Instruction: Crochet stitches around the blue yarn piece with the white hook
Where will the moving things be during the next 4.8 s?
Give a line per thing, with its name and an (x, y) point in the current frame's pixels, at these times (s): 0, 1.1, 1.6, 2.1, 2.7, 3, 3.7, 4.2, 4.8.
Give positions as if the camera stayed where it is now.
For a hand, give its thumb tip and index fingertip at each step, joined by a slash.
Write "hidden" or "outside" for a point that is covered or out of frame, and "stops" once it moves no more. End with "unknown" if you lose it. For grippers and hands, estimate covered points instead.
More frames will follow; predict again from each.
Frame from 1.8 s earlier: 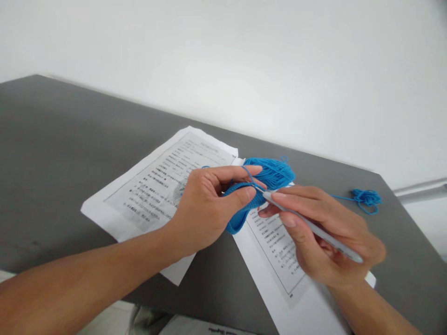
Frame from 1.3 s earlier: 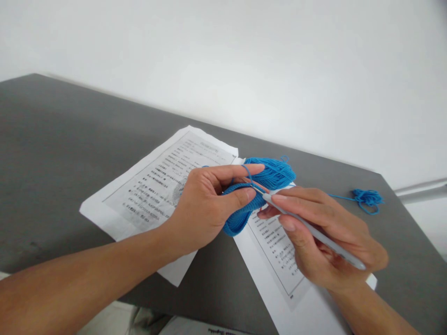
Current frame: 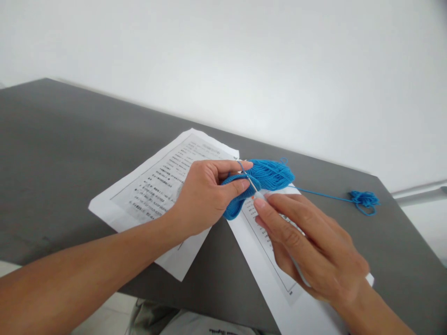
white crochet hook: (277, 223) (301, 192) (296, 204) (302, 206) (302, 218) (294, 224) (280, 235) (309, 231) (331, 220)
blue crocheted piece: (236, 196) (250, 205) (246, 204) (247, 204) (245, 202) (243, 204) (241, 200) (241, 205) (239, 205)
left hand: (259, 182)/(256, 167) (266, 193)/(268, 193) (262, 188)/(260, 179) (262, 184)/(260, 165) (259, 182)/(257, 155) (275, 185)/(268, 156) (270, 181)/(264, 153) (272, 185)/(268, 161) (269, 188)/(269, 173)
right hand: (269, 222)/(253, 210) (304, 188)/(288, 186) (281, 193)/(270, 184) (284, 195)/(275, 186) (277, 205)/(271, 190) unknown

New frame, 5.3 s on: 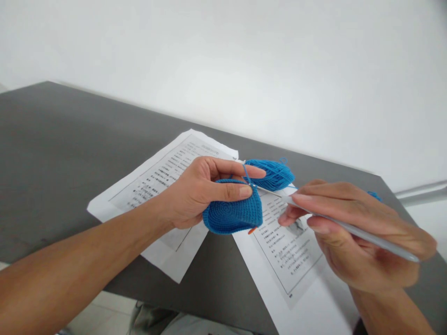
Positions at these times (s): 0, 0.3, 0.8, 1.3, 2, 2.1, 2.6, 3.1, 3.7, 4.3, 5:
white crochet hook: (334, 221) (335, 230) (339, 233) (339, 234) (334, 244) (337, 245) (345, 235) (321, 207) (290, 199) (290, 197) (299, 201)
blue crocheted piece: (233, 207) (229, 208) (227, 211) (226, 212) (222, 218) (223, 218) (224, 220) (227, 218) (243, 212) (247, 204) (252, 216)
left hand: (262, 190)/(265, 177) (260, 195)/(262, 183) (256, 202)/(259, 193) (254, 203)/(257, 197) (255, 214)/(256, 208) (255, 215)/(256, 209) (257, 221)/(253, 211) (258, 219)/(255, 209) (271, 216)/(257, 198) (267, 212)/(262, 210) (269, 204)/(270, 202)
right hand: (301, 214)/(302, 195) (299, 216)/(300, 201) (300, 227)/(299, 207) (302, 231)/(298, 211) (299, 237)/(292, 223) (302, 237)/(293, 225) (310, 237)/(304, 217) (323, 198)/(304, 198) (288, 197)/(275, 188) (282, 193)/(273, 181) (282, 199)/(282, 184)

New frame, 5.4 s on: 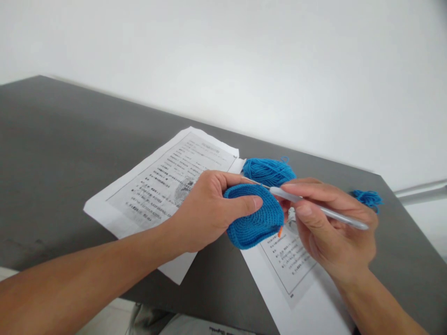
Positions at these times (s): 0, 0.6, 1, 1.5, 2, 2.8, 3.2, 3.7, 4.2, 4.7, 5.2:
white crochet hook: (309, 206) (323, 211) (314, 207) (306, 204) (301, 215) (314, 207) (323, 213) (330, 217) (331, 219) stops
left hand: (273, 213)/(267, 203) (263, 202)/(259, 204) (264, 207)/(261, 205) (277, 213)/(262, 205) (280, 220)/(267, 213) (275, 221)/(267, 214) (274, 214)/(271, 199) (268, 207)/(268, 191) (266, 204)/(267, 185) (266, 207)/(263, 173) (263, 204)/(257, 163)
right hand: (292, 204)/(292, 189) (304, 209)/(296, 195) (296, 206)/(294, 194) (291, 203)/(291, 188) (271, 214)/(276, 196) (289, 204)/(295, 189) (303, 209)/(299, 195) (305, 214)/(302, 196) (304, 211)/(302, 196) (307, 212)/(306, 196) (294, 211)/(291, 198)

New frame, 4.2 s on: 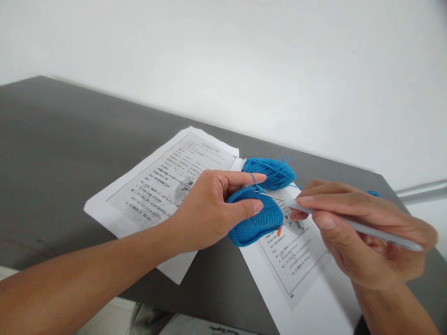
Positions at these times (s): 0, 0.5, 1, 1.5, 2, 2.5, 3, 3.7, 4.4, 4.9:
white crochet hook: (338, 221) (339, 222) (336, 224) (329, 227) (311, 233) (303, 239) (314, 219) (320, 218) (298, 237) (310, 229)
blue crocheted piece: (254, 218) (254, 216) (253, 214) (251, 208) (249, 206) (250, 213) (251, 208) (253, 210) (248, 209) (249, 206)
left hand: (270, 205)/(270, 185) (270, 208)/(266, 173) (266, 205)/(259, 163) (262, 200)/(257, 159) (260, 199)/(252, 155) (273, 206)/(266, 160) (271, 196)/(265, 162) (272, 204)/(271, 164) (273, 190)/(268, 160) (269, 194)/(261, 156)
right hand: (308, 213)/(308, 198) (311, 214)/(312, 197) (298, 213)/(296, 200) (289, 215)/(283, 205) (278, 219)/(273, 212) (271, 218)/(264, 211) (285, 208)/(290, 197) (295, 207)/(296, 195) (277, 216)/(268, 215) (277, 217)/(285, 199)

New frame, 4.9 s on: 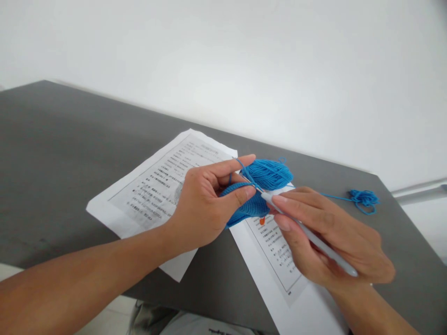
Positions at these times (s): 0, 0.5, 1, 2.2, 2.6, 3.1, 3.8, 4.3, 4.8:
white crochet hook: (298, 225) (279, 227) (274, 225) (337, 237) (328, 237) (314, 243) (342, 239) (318, 205) (297, 201)
blue crocheted piece: (244, 205) (240, 211) (237, 206) (239, 210) (239, 208) (236, 203) (237, 212) (233, 209) (242, 206)
left hand: (262, 194)/(256, 158) (271, 190)/(262, 165) (269, 188)/(258, 158) (258, 202)/(266, 177) (253, 198)/(261, 171) (250, 195)/(259, 163) (249, 206)/(268, 181) (247, 202)/(262, 181) (256, 196)/(263, 172)
right hand: (270, 215)/(273, 197) (272, 226)/(251, 220) (271, 233)/(248, 213) (297, 222)/(292, 211) (293, 221)/(285, 214) (288, 226)/(271, 225) (299, 225)/(294, 218) (307, 198)/(298, 192) (295, 193)/(285, 187)

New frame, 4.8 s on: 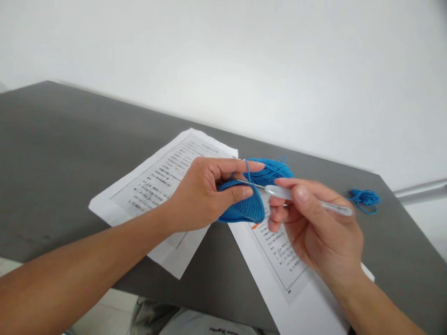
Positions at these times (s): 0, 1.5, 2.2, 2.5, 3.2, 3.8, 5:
white crochet hook: (295, 196) (298, 198) (297, 213) (300, 199) (298, 193) (295, 191) (302, 193)
blue crocheted piece: (241, 203) (251, 214) (249, 211) (253, 212) (255, 214) (254, 212) (257, 215)
left hand: (255, 192)/(262, 169) (277, 208)/(262, 198) (272, 203)/(271, 183) (278, 207)/(273, 195) (282, 209)/(275, 200) (274, 209)/(272, 177) (282, 214)/(278, 201)
right hand: (293, 188)/(283, 182) (294, 189)/(280, 184) (270, 211)/(269, 199) (289, 196)/(285, 184) (296, 185)/(288, 179) (292, 181)/(283, 180) (305, 186)/(291, 180)

